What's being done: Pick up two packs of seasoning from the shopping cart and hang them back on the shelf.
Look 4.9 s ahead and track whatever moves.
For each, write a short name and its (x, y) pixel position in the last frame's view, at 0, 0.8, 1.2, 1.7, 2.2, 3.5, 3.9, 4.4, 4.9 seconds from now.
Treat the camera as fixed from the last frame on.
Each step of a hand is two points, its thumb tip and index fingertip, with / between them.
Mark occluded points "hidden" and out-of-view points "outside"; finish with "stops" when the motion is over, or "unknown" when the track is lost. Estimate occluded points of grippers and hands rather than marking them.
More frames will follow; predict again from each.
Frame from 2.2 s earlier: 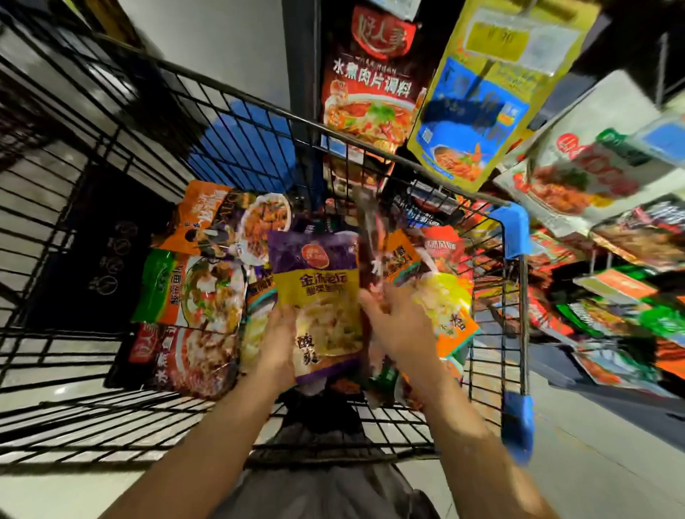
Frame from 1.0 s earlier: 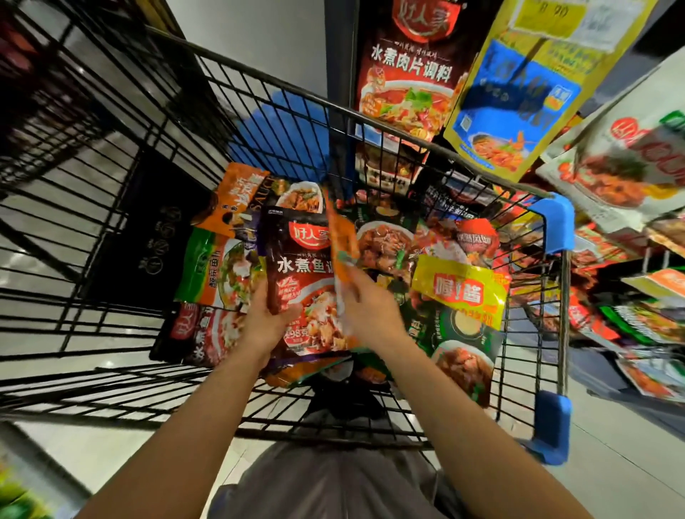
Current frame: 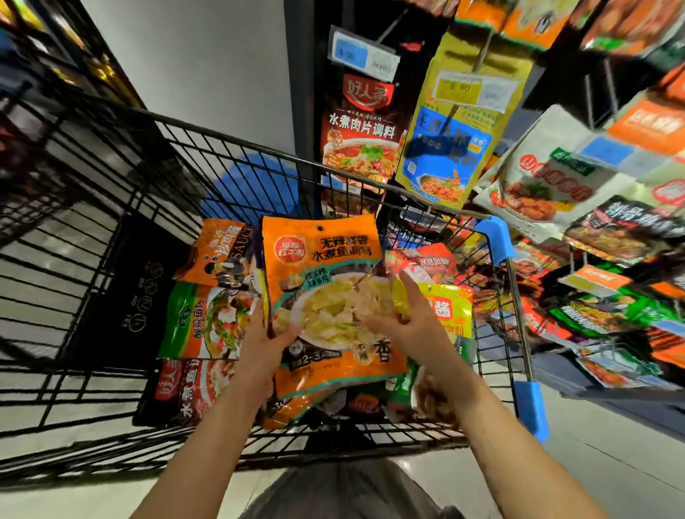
purple and yellow fish seasoning pack: (260, 284) (394, 90) (410, 76) (389, 60) (415, 46) (392, 69) (305, 113) (263, 95) (249, 76)
dark red boiled fish seasoning pack: hidden (476, 92) (566, 158) (518, 104) (544, 82) (607, 124) (494, 23) outside outside
orange boiled fish seasoning pack: (330, 303) (575, 177) (652, 77) outside outside outside stops
left hand: (308, 311)/(271, 289) (443, 185)/(436, 142) (503, 144)/(443, 113) (433, 111)/(416, 83) (455, 108)/(433, 76) (488, 151)/(415, 113) (280, 118)/(280, 83) (205, 84)/(196, 58) (198, 49)/(189, 47)
right hand: (360, 316)/(396, 265) (585, 233)/(677, 147) (668, 131)/outside (669, 31)/outside (669, 14)/outside (546, 171)/(599, 77) (494, 75)/outside outside outside

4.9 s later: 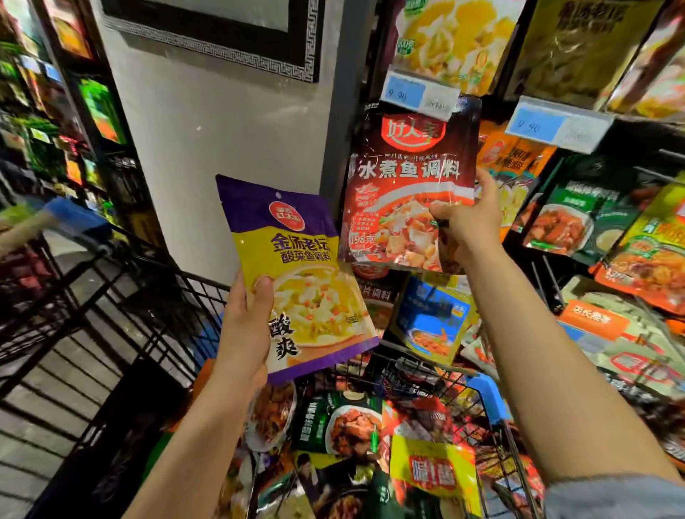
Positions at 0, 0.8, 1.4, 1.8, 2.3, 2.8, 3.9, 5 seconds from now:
purple and yellow fish seasoning pack: (298, 278) (292, 283) (441, 277) (664, 265) outside outside (684, 1) hidden
dark red boiled fish seasoning pack: (411, 185) (457, 155) stops
left hand: (270, 266)/(255, 254) (257, 285)/(261, 264) (433, 302)/(395, 267) (636, 288)/(598, 235) (664, 76)/outside outside (576, 199)/(605, 131) (264, 511)/(267, 498)
right hand: (429, 210)/(465, 172) (432, 203)/(453, 172) (485, 335)/(521, 260) outside outside outside (670, 100)/outside (310, 482)/(314, 458)

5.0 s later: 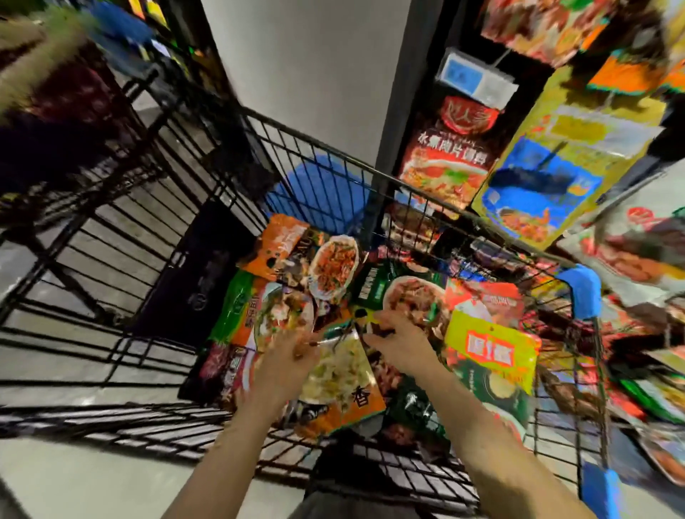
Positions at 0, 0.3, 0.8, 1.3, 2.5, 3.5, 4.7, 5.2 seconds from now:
orange and black chicken sauce pack: (305, 259) (297, 247) (285, 286) (299, 325) (351, 353) (325, 335) (348, 308) (345, 300)
dark green spare rib seasoning pack: (401, 294) (401, 294) (401, 294) (401, 294) (381, 305) (344, 350) stops
dark green spare rib seasoning pack: (466, 401) (466, 401) (466, 401) (466, 401) (466, 401) (463, 415) (451, 340) (404, 317)
left hand: (321, 344)/(324, 335) (295, 329)/(288, 314) (281, 312)/(261, 309) (287, 354)/(236, 321) (319, 331)/(288, 310) (312, 362)/(287, 305) (327, 364)/(304, 301) (336, 348)/(299, 300)
right hand: (365, 332)/(371, 314) (310, 301)/(322, 263) (309, 347)/(300, 313) (352, 319)/(361, 289) (369, 354)/(384, 319) (441, 364)/(442, 339) (423, 368)/(434, 340) (385, 347)/(391, 321)

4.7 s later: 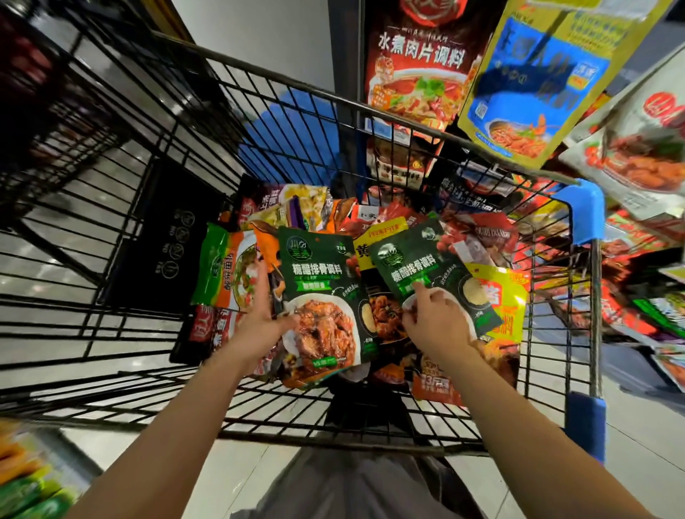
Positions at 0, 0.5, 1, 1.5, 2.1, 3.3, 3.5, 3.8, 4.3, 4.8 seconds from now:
orange and black chicken sauce pack: (270, 262) (268, 259) (270, 253) (265, 220) outside outside outside outside outside outside
dark green spare rib seasoning pack: (321, 303) (317, 303) hidden hidden hidden outside outside outside outside outside
dark green spare rib seasoning pack: (433, 280) (369, 258) (314, 291) (313, 300) hidden hidden hidden hidden hidden hidden
left hand: (298, 319)/(266, 257) (306, 302)/(261, 256) (330, 302)/(267, 255) (313, 289)/(265, 221) outside outside outside outside outside outside
right hand: (406, 311)/(418, 282) (357, 296)/(365, 268) (337, 335)/(330, 297) (400, 294)/(429, 243) outside unknown

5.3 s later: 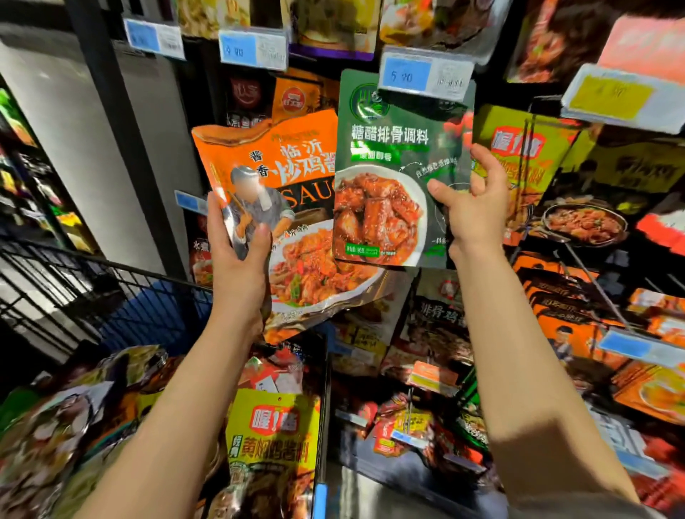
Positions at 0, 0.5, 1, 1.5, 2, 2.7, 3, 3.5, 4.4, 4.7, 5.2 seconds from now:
orange and black chicken sauce pack: (291, 225) (289, 233) (253, 248) (284, 236) (304, 209) outside outside outside outside outside hidden
dark green spare rib seasoning pack: (400, 171) (399, 178) (406, 161) stops
left hand: (262, 219)/(209, 188) (262, 233)/(216, 202) (220, 244)/(172, 210) (239, 221)/(193, 190) (249, 186)/(207, 141) outside (681, 58)/(676, 31) (676, 63)/(675, 33) (673, 72)/outside (529, 171)/(536, 147) (146, 378)/(145, 374)
right hand: (426, 189)/(466, 153) (429, 189)/(465, 157) (436, 158)/(445, 128) (377, 197)/(390, 178) (334, 221)/(361, 180) outside outside outside outside (637, 160)/(639, 147) (185, 368)/(171, 366)

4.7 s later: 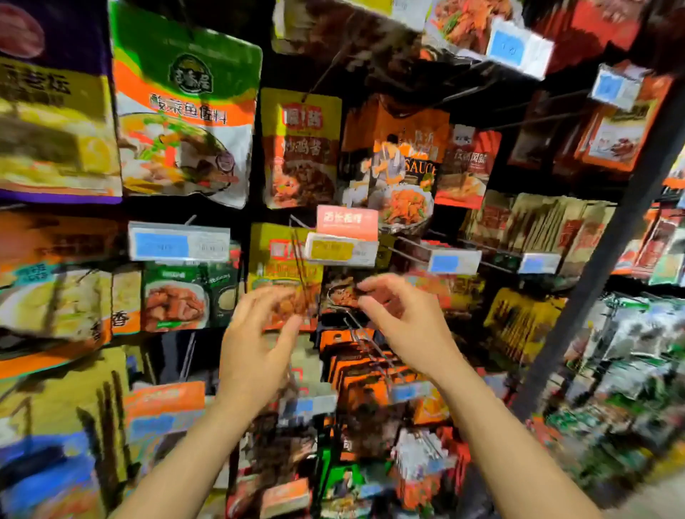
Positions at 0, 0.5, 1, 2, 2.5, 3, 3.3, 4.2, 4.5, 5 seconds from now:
left hand: (299, 317)/(298, 294) outside unknown
right hand: (360, 300)/(357, 293) outside outside outside outside outside outside outside outside outside

